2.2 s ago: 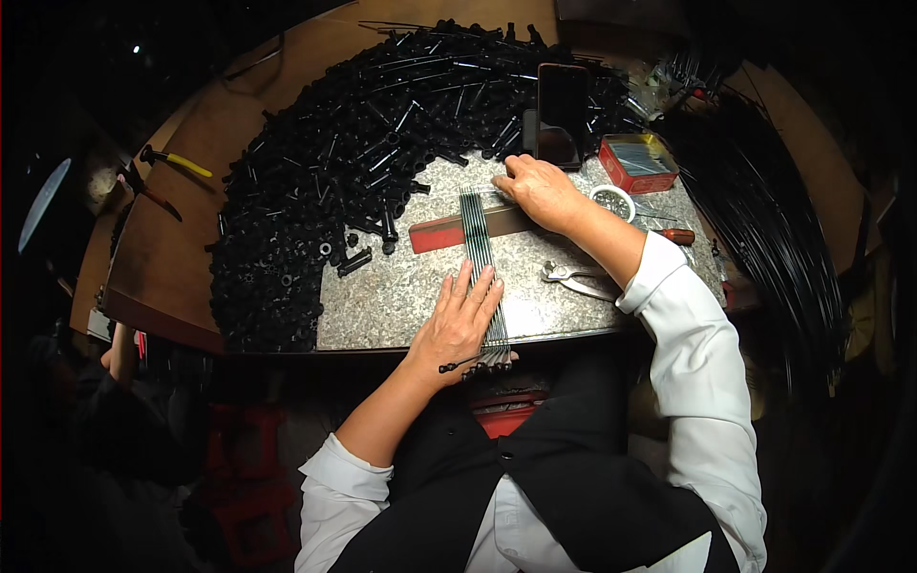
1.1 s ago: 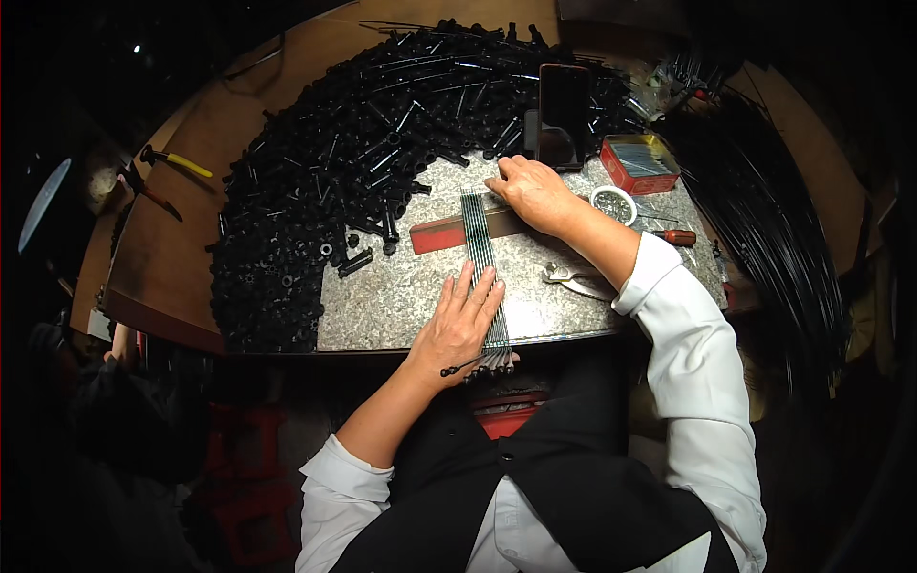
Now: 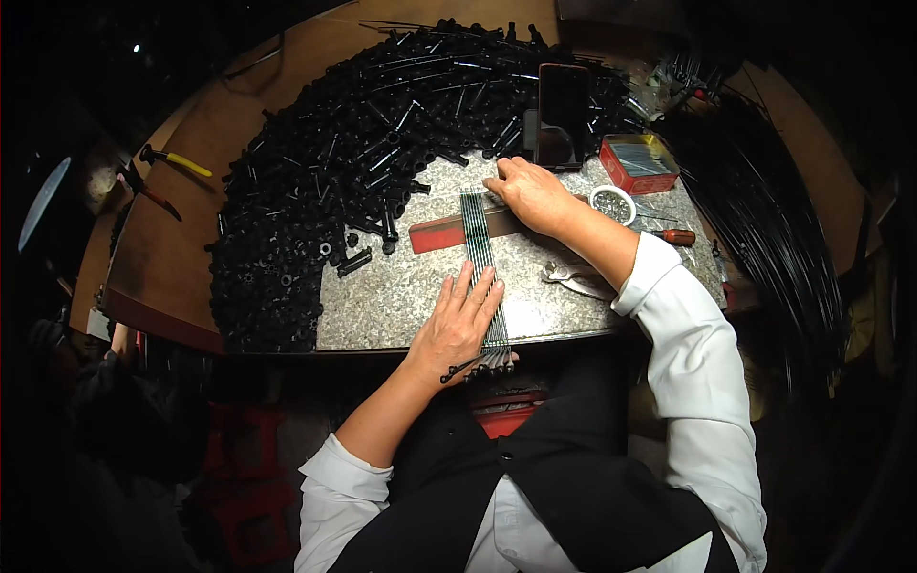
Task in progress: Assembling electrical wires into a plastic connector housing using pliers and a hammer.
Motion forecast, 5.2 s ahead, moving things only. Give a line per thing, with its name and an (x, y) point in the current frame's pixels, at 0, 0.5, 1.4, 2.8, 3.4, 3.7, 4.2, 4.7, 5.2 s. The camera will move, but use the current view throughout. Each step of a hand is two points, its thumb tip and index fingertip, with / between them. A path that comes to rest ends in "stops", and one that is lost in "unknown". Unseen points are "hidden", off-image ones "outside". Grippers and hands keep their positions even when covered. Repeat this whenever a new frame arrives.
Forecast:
bundle of black umbrella ribs: (481, 272) (482, 271) (483, 270) (484, 270) (486, 268) (483, 265) (467, 322) (472, 326) (474, 330)
thin metal tie wire: hidden (465, 194) (483, 190) (479, 192) hidden hidden hidden hidden hidden
thin metal tie wire: hidden hidden hidden hidden hidden hidden (593, 247) (533, 308) (532, 314)
left hand: (507, 353)/(495, 284) (510, 353)/(496, 284) (479, 323)/(500, 281) (480, 326)/(500, 282) (494, 350)/(502, 284) (512, 373)/(508, 286) (528, 363)/(547, 314) (511, 331)/(520, 305) (523, 336)/(533, 309)
right hand: (503, 192)/(500, 188) (507, 195)/(477, 181) (521, 189)/(518, 186) (506, 186)/(498, 182) (655, 160)/(654, 159) (659, 154)/(656, 152) (619, 251)/(587, 226) (588, 311)/(559, 297) (594, 310)/(563, 295)

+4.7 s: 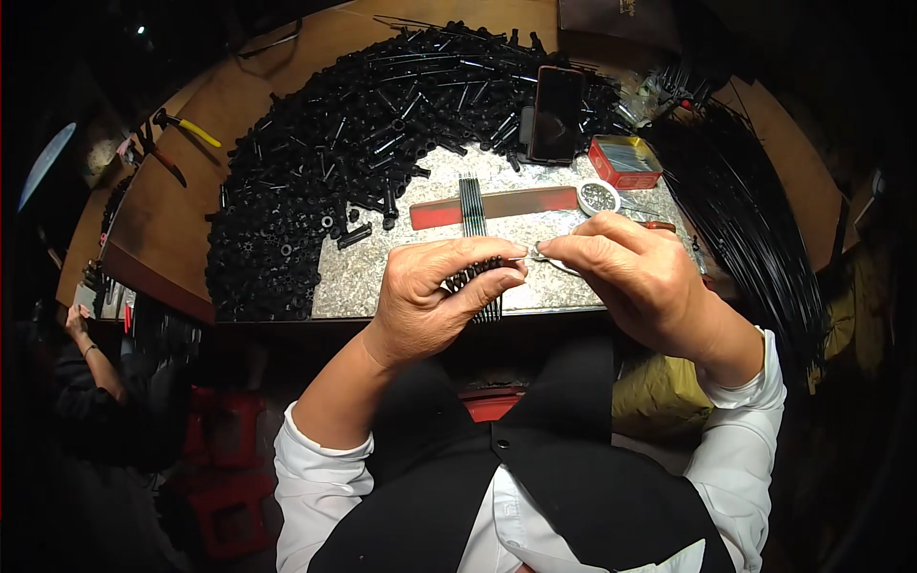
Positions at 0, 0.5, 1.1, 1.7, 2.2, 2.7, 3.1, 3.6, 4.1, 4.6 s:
bundle of black umbrella ribs: (477, 269) (478, 273) (484, 276) (484, 272) (483, 272) (491, 283) (477, 268) (526, 293) (495, 269) (468, 280)
thin metal tie wire: (532, 255) (531, 259) (544, 256) (547, 257) (542, 258) (539, 271) (472, 287) hidden hidden hidden
left hand: (512, 275)/(520, 252) (523, 280)/(532, 255) (535, 289)/(538, 261) (532, 289)/(537, 256) (530, 288)/(536, 251) (536, 310)/(540, 266) (534, 330)/(536, 276) (521, 324)/(526, 265) (499, 217)/(484, 226) (402, 266)/(419, 259)
right hand: (580, 261)/(555, 242) (585, 259)/(559, 240) (585, 261)/(567, 243) (596, 252)/(587, 240) (603, 253)/(588, 236) (590, 271)/(563, 250) (529, 296)/(506, 246) (602, 120)/(602, 113) (671, 0)/outside (506, 270)/(468, 284)

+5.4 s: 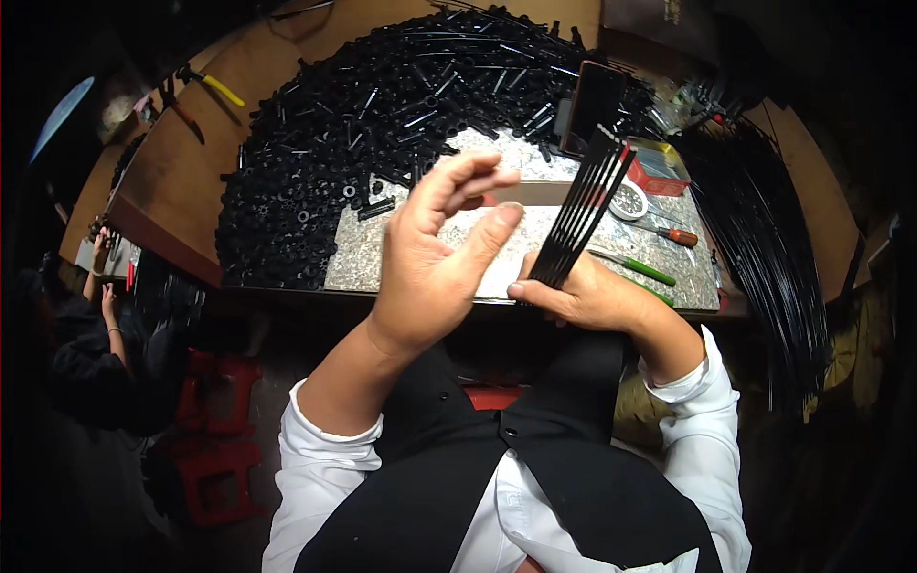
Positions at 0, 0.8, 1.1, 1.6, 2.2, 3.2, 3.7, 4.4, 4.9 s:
bundle of black umbrella ribs: (562, 251) (590, 304) (546, 363) (518, 339) (517, 338) (512, 339) stops
short black plastic notch cap: hidden hidden hidden hidden (420, 173) (466, 237) (474, 247) stops
left hand: (512, 210)/(495, 159) (595, 315)/(596, 219) (557, 298)/(528, 183) (357, 147)/(351, 135) (426, 173)/(430, 156) (459, 227)/(468, 206) (465, 242)/(474, 221) stops
right hand: (513, 290)/(529, 294) (525, 329)/(507, 322) (505, 307)/(504, 301) (508, 294)/(503, 301) (512, 289)/(507, 302) (504, 295)/(498, 307) stops

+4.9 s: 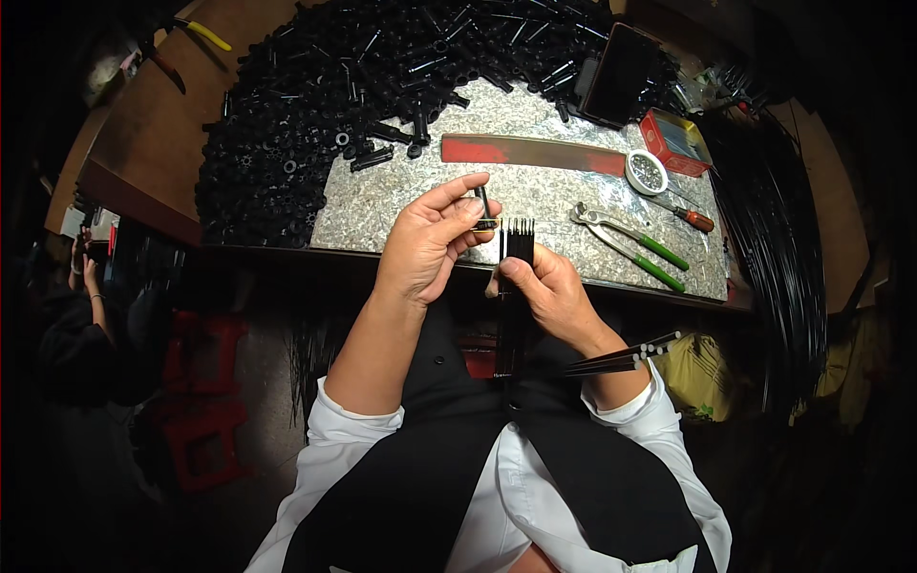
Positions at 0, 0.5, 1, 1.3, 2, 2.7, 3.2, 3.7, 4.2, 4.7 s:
short black plastic notch cap: (484, 209) (487, 213) (492, 217) (491, 217) (494, 220) (495, 224) (492, 227) (486, 225) stops
thin metal tie wire: hidden (498, 230) (502, 230) (501, 229) (511, 234) (533, 234) stops
left hand: (475, 202)/(485, 179) (476, 206)/(486, 183) (483, 216)/(495, 193) (481, 220)/(494, 205) (495, 244)/(498, 217) (497, 245)/(504, 226) (479, 237)/(506, 229) (470, 237)/(501, 227) stops
right hand: (505, 262)/(497, 272) (503, 262)/(494, 272) (501, 265)/(489, 265) (499, 266)/(492, 271) (497, 275)/(497, 277) (496, 277)/(498, 280) (496, 284)/(492, 284) (496, 271)/(494, 283) stops

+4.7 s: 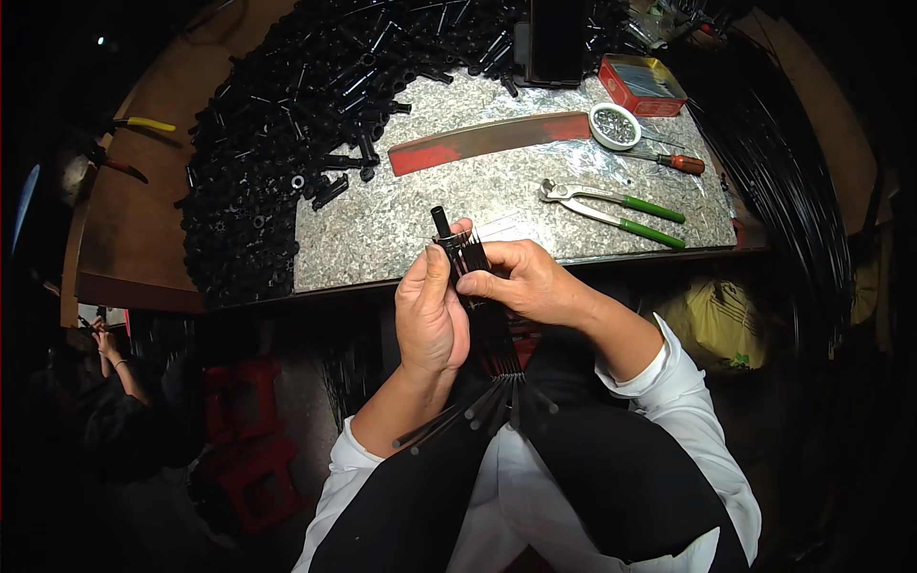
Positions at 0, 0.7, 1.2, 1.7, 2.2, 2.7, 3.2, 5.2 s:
bundle of black umbrella ribs: (489, 319) (489, 321) (491, 325) (487, 319) (465, 307) (467, 313) (471, 306) (497, 335)
short black plastic notch cap: (443, 229) (442, 233) (452, 234) (462, 230) (460, 226) (441, 248) (426, 233) (491, 264)
long black plastic runner sleeve: hidden hidden hidden hidden (446, 78) (460, 109) (490, 179) (467, 215)
left hand: (427, 247)/(461, 229) (422, 248)/(461, 228) (434, 252)/(470, 231) (442, 247)/(477, 235) (439, 246)/(475, 215) (428, 248)/(447, 221) (432, 241)/(454, 212) (477, 270)/(521, 258)
right hand: (460, 282)/(459, 285) (465, 275)/(466, 287) (475, 271)/(479, 277) (492, 284)/(514, 285) (458, 84)/(469, 77) (469, 74)/(468, 62) (512, 137)/(498, 125) (477, 201)/(450, 161)

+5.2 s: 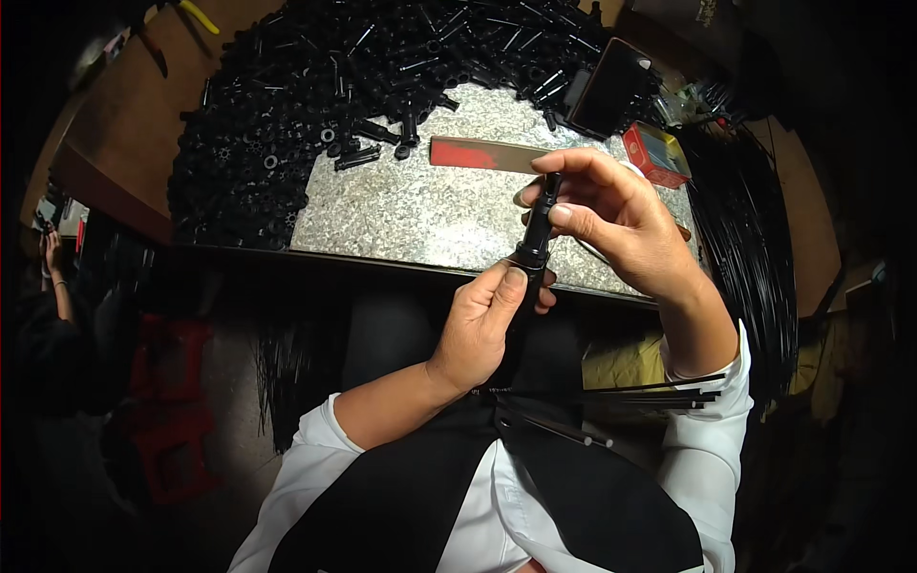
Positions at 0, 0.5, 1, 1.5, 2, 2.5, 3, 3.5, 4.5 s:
bundle of black umbrella ribs: (516, 337) (513, 337) (504, 333) (496, 327) (492, 328) (492, 321) (484, 330) (483, 334) (474, 328)
long black plastic runner sleeve: (540, 218) (531, 225) (524, 220) (515, 216) (508, 216) (487, 220) (457, 215) (454, 218) (435, 212)
left hand: (517, 271)/(549, 272) (518, 269)/(547, 277) (504, 261)/(537, 274) (494, 254)/(530, 253) (489, 253)/(527, 254) (473, 255)/(500, 226) (448, 255)/(485, 237) (444, 258)/(478, 236) (429, 238)/(465, 223)
right hand: (558, 209)/(537, 167) (543, 223)/(524, 174) (529, 218)/(521, 174) (509, 278)/(501, 228) (507, 277)/(513, 250) (489, 280)/(491, 290) (480, 273)/(473, 304) (478, 274)/(472, 306) (473, 265)/(475, 304)

